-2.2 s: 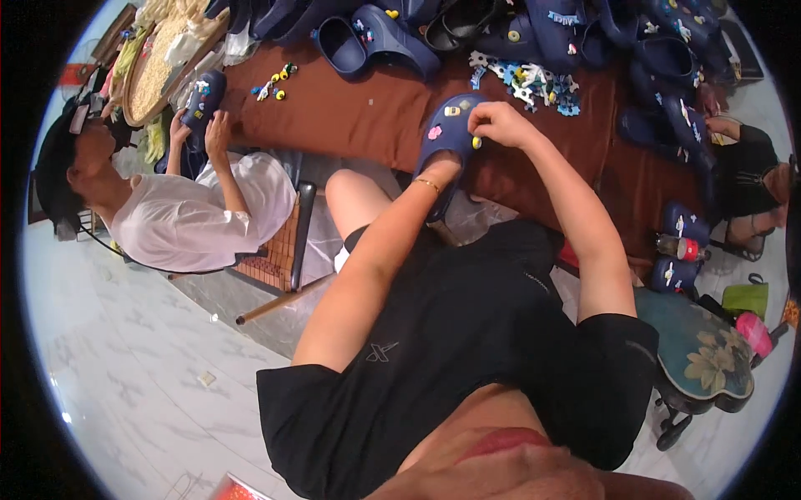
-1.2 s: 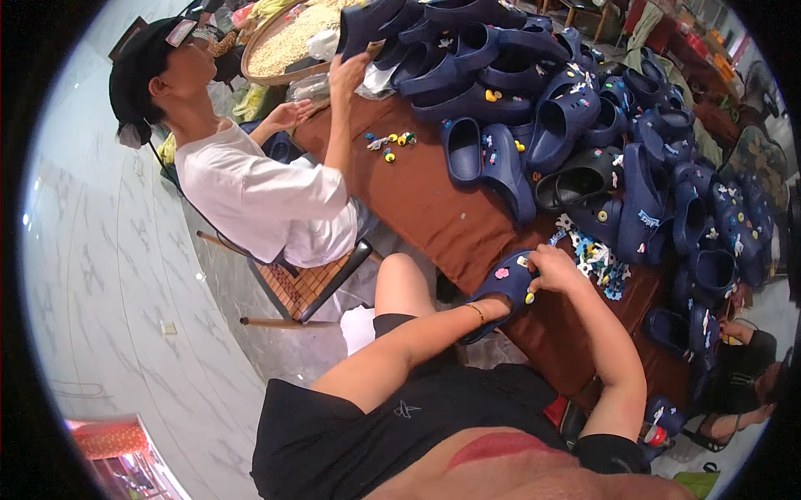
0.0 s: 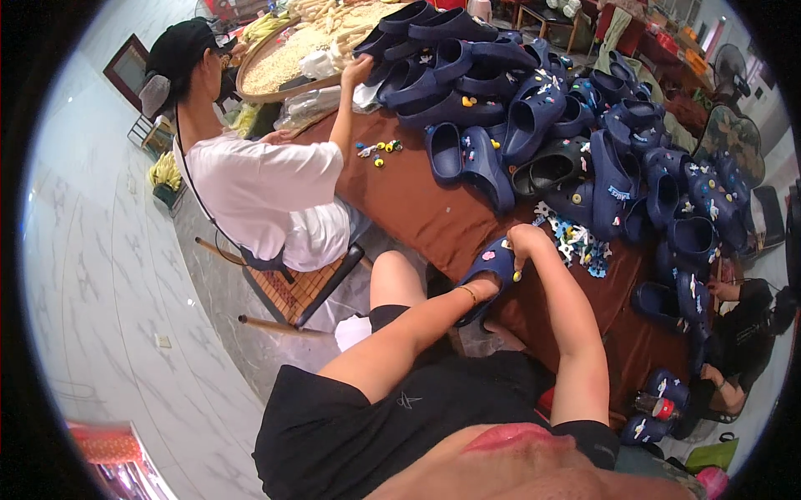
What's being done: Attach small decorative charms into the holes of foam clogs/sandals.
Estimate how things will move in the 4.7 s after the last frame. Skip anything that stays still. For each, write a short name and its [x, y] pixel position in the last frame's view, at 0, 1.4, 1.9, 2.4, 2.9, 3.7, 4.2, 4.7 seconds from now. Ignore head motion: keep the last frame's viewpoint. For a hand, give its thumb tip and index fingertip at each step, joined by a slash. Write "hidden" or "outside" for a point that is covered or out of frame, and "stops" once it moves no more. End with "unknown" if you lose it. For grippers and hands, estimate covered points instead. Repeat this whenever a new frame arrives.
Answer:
navy clog with pink and yellow charms: [489, 271] [494, 271] [492, 273] [495, 268] [490, 273] [502, 267] [569, 239] [640, 163]
left hand: [521, 269]/[522, 249] [519, 267]/[518, 248] [511, 271]/[509, 252] [524, 268]/[522, 252] [511, 270]/[511, 255] [528, 260]/[532, 241] [541, 295]/[552, 278] [496, 275]/[502, 260]
right hand: [527, 272]/[523, 253] [527, 271]/[523, 252] [526, 271]/[521, 251] [528, 271]/[523, 251] [522, 272]/[519, 251] [506, 324]/[525, 305] [536, 299]/[556, 285] [638, 198]/[645, 197]

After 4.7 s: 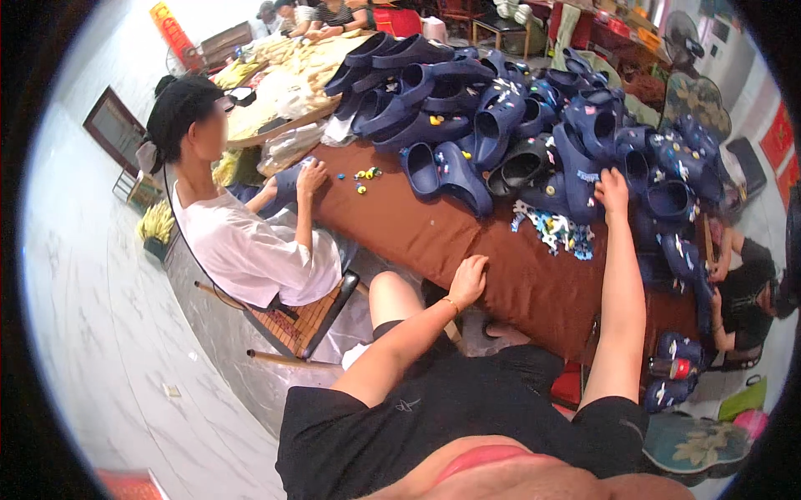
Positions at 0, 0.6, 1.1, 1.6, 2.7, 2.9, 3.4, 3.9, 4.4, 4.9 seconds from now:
navy clog with rainbow charm: [658, 272] [648, 267] [641, 272] [595, 282] [497, 270] [498, 269] [498, 269] [490, 271] [483, 273] [489, 264]
left hand: [483, 275]/[486, 260] [484, 278]/[487, 267] [485, 278]/[487, 267] [501, 274]/[499, 268] [467, 295]/[475, 286] [487, 289]/[496, 276] [506, 275]/[509, 257] [503, 276]/[509, 259] [503, 280]/[506, 258] [490, 293]/[485, 291]
right hand: [601, 171]/[609, 170] [617, 275]/[633, 267] [613, 291]/[624, 286] [570, 302]/[576, 299] [515, 278]/[524, 267] [546, 257]/[552, 256] [540, 245]/[543, 244] [509, 247]/[510, 248] [505, 254]/[505, 255] [493, 333]/[502, 318]

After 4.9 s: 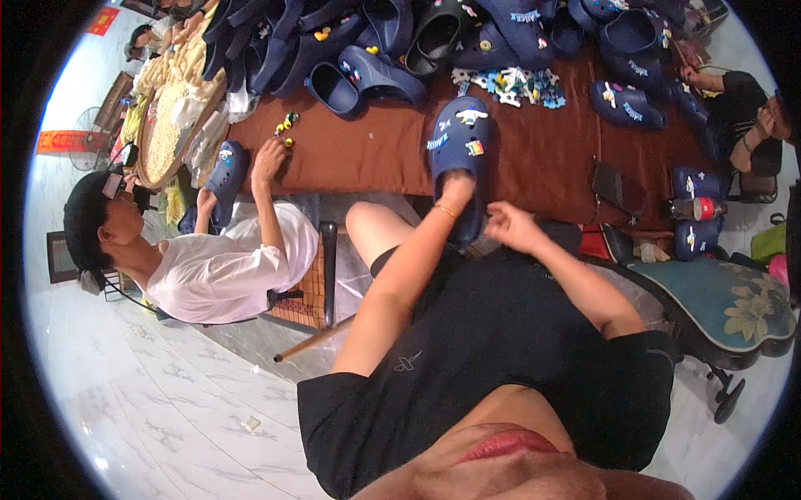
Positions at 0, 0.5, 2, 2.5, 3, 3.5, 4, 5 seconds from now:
navy clog with rainbow charm: [458, 152] [424, 32] hidden hidden hidden hidden hidden hidden
navy clog with white and pink charms: [626, 106] [626, 106] [558, 121] [472, 160] [463, 141] [459, 155] [459, 147] [361, 139]
left hand: [474, 180]/[469, 179] [458, 147]/[440, 119] [461, 156]/[449, 142] [477, 180]/[451, 146] [436, 160]/[435, 140] [471, 167]/[472, 160] [475, 165]/[471, 160] [355, 163]/[355, 141]
right hand: [493, 224]/[496, 203] [435, 87]/[443, 76] [570, 118]/[572, 116] [492, 165]/[487, 159] [506, 155]/[505, 144] [481, 120]/[486, 107] [486, 115]/[484, 105] [531, 138]/[530, 135]

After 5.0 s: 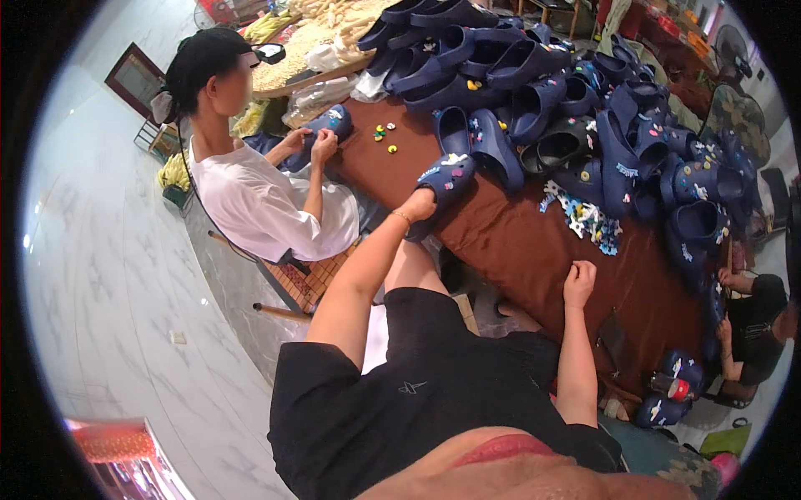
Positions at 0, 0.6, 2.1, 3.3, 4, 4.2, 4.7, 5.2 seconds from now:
navy clog with blue charms: [695, 237] [695, 237] [649, 232] [532, 260] [520, 251] stops
left hand: [424, 202]/[434, 186] [442, 205]/[441, 193] [499, 251]/[503, 239] [513, 279]/[517, 275] [507, 287]/[502, 288] [513, 293]/[510, 293] stops
right hand: [571, 264]/[572, 261] [572, 264]/[573, 262] [637, 249]/[643, 255] [541, 258]/[553, 253] [542, 241]/[551, 238] [538, 243]/[548, 244] [550, 233]/[556, 222] [535, 236]/[542, 228]

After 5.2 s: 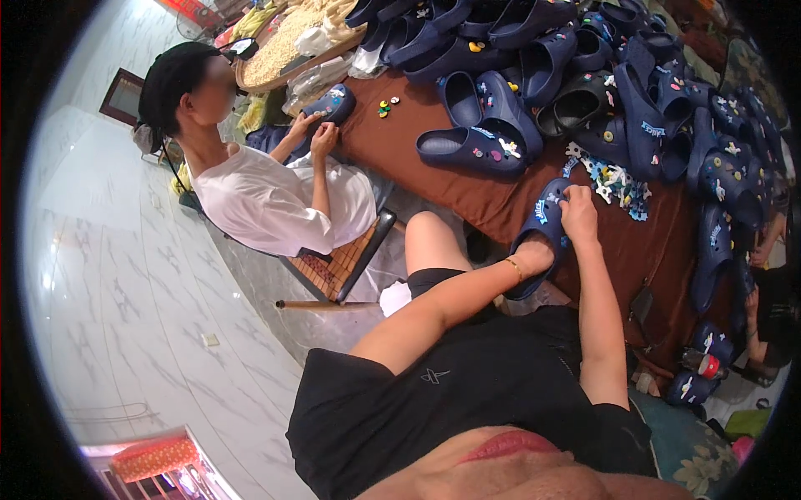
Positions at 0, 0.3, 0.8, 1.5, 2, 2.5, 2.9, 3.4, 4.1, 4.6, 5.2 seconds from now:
blue lettering charm: [541, 212] [541, 212] [541, 212] [541, 212] [541, 212] hidden hidden hidden hidden [578, 249] hidden

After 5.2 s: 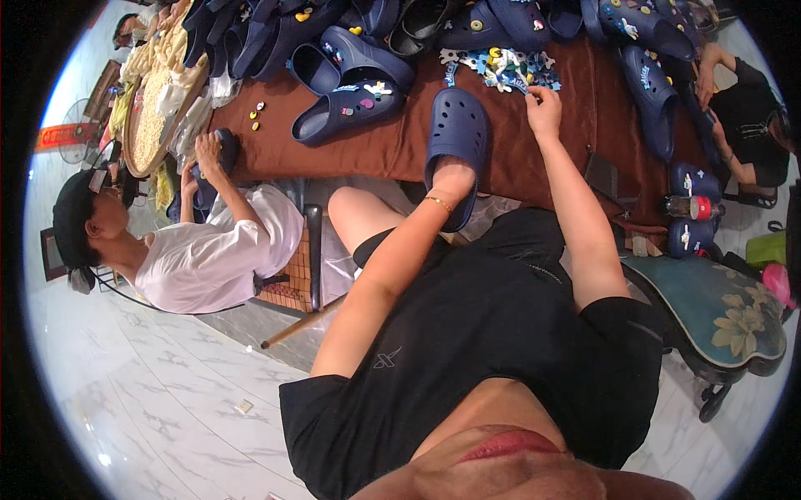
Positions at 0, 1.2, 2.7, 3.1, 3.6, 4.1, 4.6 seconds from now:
left hand: [466, 177]/[463, 180] [462, 171]/[459, 175] [460, 175]/[457, 174] [464, 171]/[461, 167] [470, 162]/[468, 154] [472, 146]/[468, 134] [478, 142]/[475, 122]
right hand: [529, 95]/[530, 88] [472, 110]/[471, 91] [488, 142]/[494, 133] [482, 140]/[487, 135] [480, 146]/[493, 142] [530, 97]/[542, 93] [448, 125]/[447, 117]

